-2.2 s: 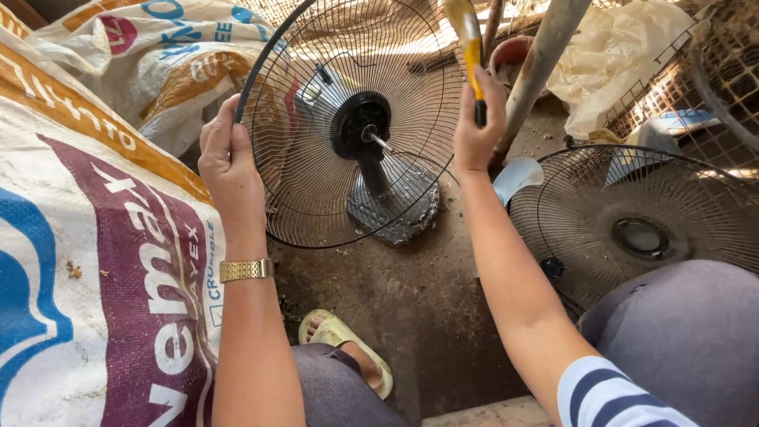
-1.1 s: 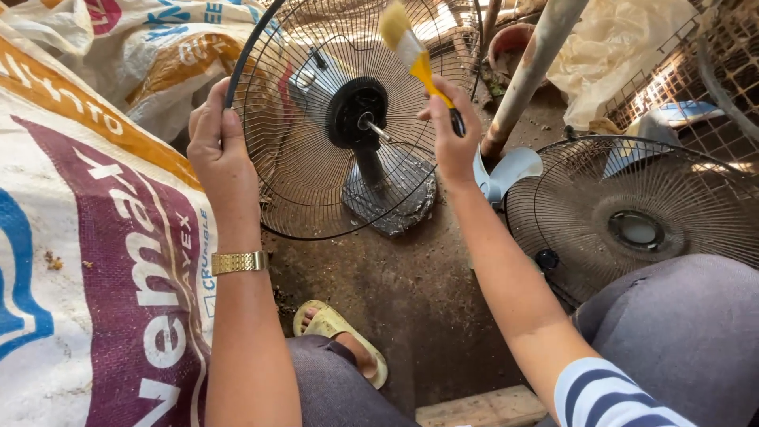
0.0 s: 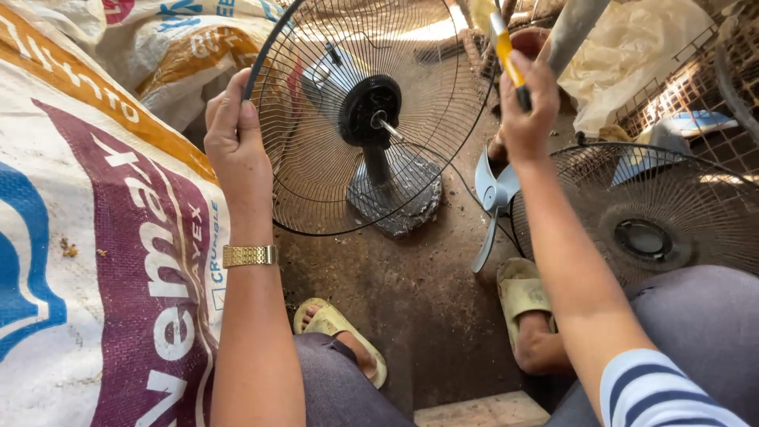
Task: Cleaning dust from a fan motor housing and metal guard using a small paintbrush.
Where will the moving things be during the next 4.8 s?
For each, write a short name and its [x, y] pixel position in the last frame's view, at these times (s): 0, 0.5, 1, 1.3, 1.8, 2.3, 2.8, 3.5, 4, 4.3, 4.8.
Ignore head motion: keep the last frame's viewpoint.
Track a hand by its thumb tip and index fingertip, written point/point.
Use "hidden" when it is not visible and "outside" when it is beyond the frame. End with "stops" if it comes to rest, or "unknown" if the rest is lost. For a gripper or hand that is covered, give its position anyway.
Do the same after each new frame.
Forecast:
black desk fan with wire guard: [369, 111] [368, 112] [369, 110] [371, 101] [367, 113] [370, 113] [369, 112] [370, 108] [357, 107] [351, 111] [369, 111]
yellow-handled paintbrush: [504, 50] [500, 64] [500, 68] [389, 128] [417, 96] [446, 117] [462, 178] [484, 173] [436, 235] [404, 225] [462, 185]
left hand: [247, 103]/[248, 71] [245, 105]/[244, 72] [244, 106]/[244, 72] [239, 105]/[240, 73] [245, 104]/[242, 71] [241, 105]/[238, 72] [239, 103]/[238, 89] [313, 68]/[300, 109] [265, 80]/[267, 106] [286, 80]/[301, 101] [305, 98]/[315, 105]
right hand: [506, 73]/[511, 54] [506, 81]/[508, 63] [507, 85]/[506, 71] [409, 148]/[399, 130] [435, 128]/[426, 102] [463, 140]/[457, 125] [466, 181]/[461, 171] [487, 189]/[478, 169] [449, 222]/[442, 227] [417, 218]/[414, 219] [478, 185]/[476, 181]

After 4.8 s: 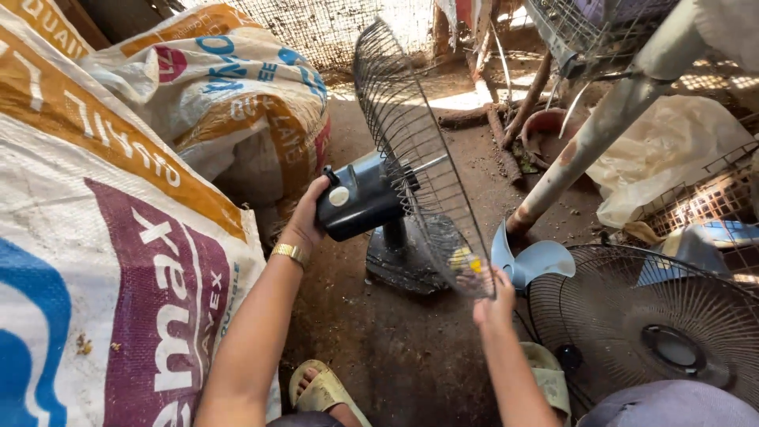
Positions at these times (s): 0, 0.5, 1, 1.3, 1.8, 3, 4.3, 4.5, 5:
black desk fan with wire guard: [389, 190] [372, 196] [389, 205] [396, 220] [402, 237] [393, 226] [396, 225] [401, 224] [374, 232]
yellow-handled paintbrush: [474, 264] [490, 211] [513, 231] [540, 363] hidden hidden outside outside outside
left hand: [330, 178]/[339, 181] [318, 232]/[318, 237] [359, 249]/[350, 234] [368, 263]/[323, 228] [392, 257]/[329, 207] [396, 262]/[346, 214] [381, 256]/[317, 213] [349, 243]/[319, 267] [294, 210]/[309, 219]
right hand: [490, 267]/[488, 262] [486, 194]/[480, 194] [516, 207]/[513, 213] [509, 276]/[507, 280] [488, 298]/[488, 269] [463, 303]/[463, 279] [497, 285]/[489, 285] [571, 224]/[580, 202] [450, 314]/[446, 316]

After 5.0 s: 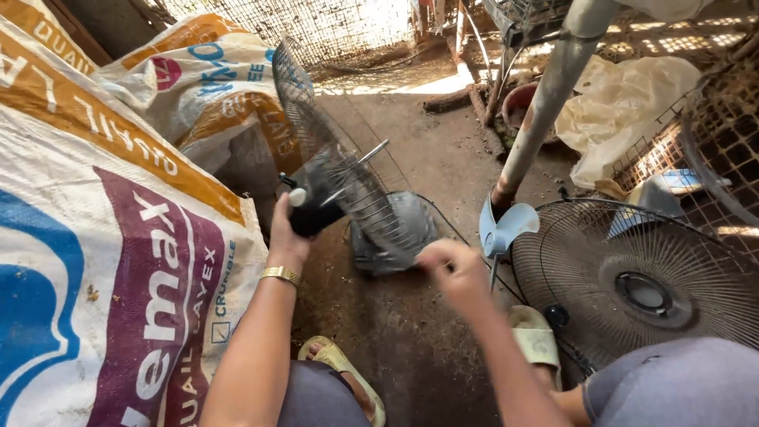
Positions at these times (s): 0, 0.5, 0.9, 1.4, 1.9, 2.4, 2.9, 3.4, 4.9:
black desk fan with wire guard: [344, 184] [367, 187] [365, 192] [342, 198] [325, 203] [334, 196] [334, 195] [337, 193] [331, 200]
yellow-handled paintbrush: [436, 286] [391, 320] [418, 324] [436, 327] [401, 322] stops
left hand: [285, 183]/[301, 194] [289, 178]/[297, 170] [274, 174]/[262, 139] [236, 175]/[233, 146] [245, 196]/[248, 165] [249, 202]/[254, 173] [245, 202]/[252, 173] [246, 199]/[252, 175] [245, 198]/[253, 180]
right hand: [419, 254]/[417, 258] [317, 319]/[319, 307] [415, 275]/[416, 272] [462, 287]/[454, 291] [418, 270]/[441, 255] [339, 198]/[364, 192] [340, 204]/[373, 185] [345, 199]/[370, 186] [343, 189]/[361, 201]

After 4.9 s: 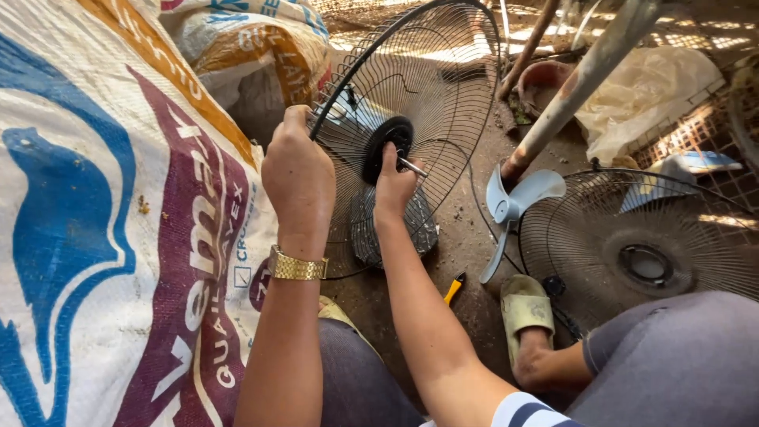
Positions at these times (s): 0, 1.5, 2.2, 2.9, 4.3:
black desk fan with wire guard: [385, 148] [406, 109] [407, 108] [415, 117] [413, 105]
left hand: [299, 133]/[308, 114] [394, 101]/[353, 72] [380, 117]/[348, 81] [351, 170]/[307, 139] [371, 125]/[350, 72]
right hand: [385, 141]/[398, 158] [440, 140]/[440, 149] [401, 122]/[411, 129] [403, 149]/[418, 124] [403, 130]/[413, 129]

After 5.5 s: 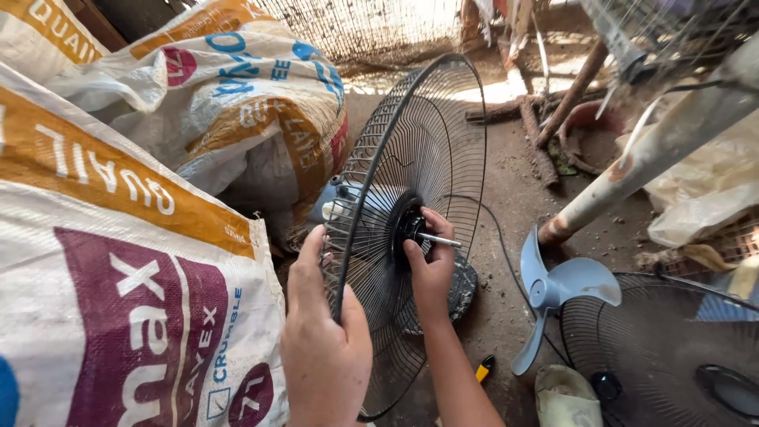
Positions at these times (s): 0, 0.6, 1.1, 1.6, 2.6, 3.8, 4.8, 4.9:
black desk fan with wire guard: [403, 230] [398, 232] [400, 234] [391, 240] [391, 236] [422, 256] [409, 223] [413, 221]
yellow-handled paintbrush: [482, 374] [482, 374] [482, 374] [482, 374] hidden [472, 397] [460, 364] [463, 361]
left hand: [345, 293]/[316, 230] [353, 300]/[320, 232] [355, 305]/[325, 235] [354, 300]/[320, 234] [348, 294]/[316, 230] [336, 280]/[317, 223] [338, 195]/[351, 204] [338, 201]/[352, 205]
right hand: [410, 238]/[422, 213] [406, 235]/[426, 217] [410, 224]/[427, 221] [406, 226]/[422, 235] [407, 221]/[421, 225] [479, 363]/[493, 366] [452, 316]/[460, 296] [457, 314]/[466, 294]

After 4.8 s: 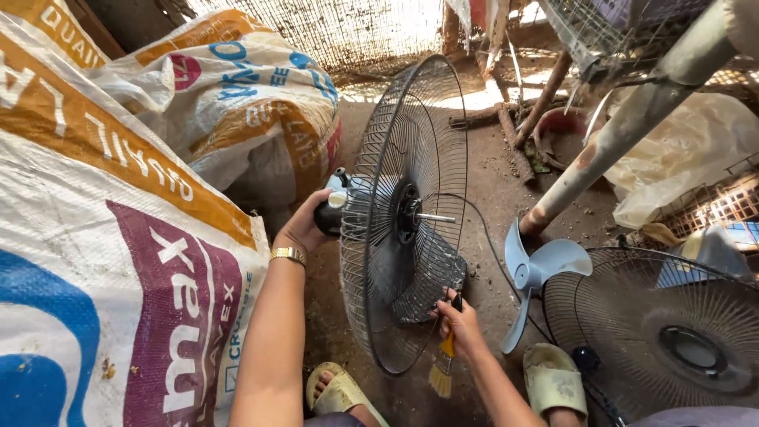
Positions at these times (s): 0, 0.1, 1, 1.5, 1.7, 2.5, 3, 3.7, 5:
black desk fan with wire guard: [398, 213] [401, 212] [395, 191] [403, 207] stops
yellow-handled paintbrush: [447, 346] [449, 344] [470, 238] [497, 318] [490, 313] [473, 297] [485, 282] [489, 267] [422, 299]
left hand: [333, 189]/[345, 198] [333, 195]/[346, 198] [368, 248]/[351, 256] [381, 270]/[341, 259] [390, 268]/[334, 238] [413, 272]/[345, 239] [413, 270]/[346, 240] [421, 266]/[351, 243] [409, 289]/[352, 236]
right hand: [438, 302]/[445, 285] [443, 300]/[451, 283] [484, 191]/[479, 199] [489, 274]/[495, 283] [473, 284]/[474, 274] [464, 293]/[464, 275] [470, 287]/[470, 273] [474, 257]/[469, 256] [415, 276]/[418, 274]

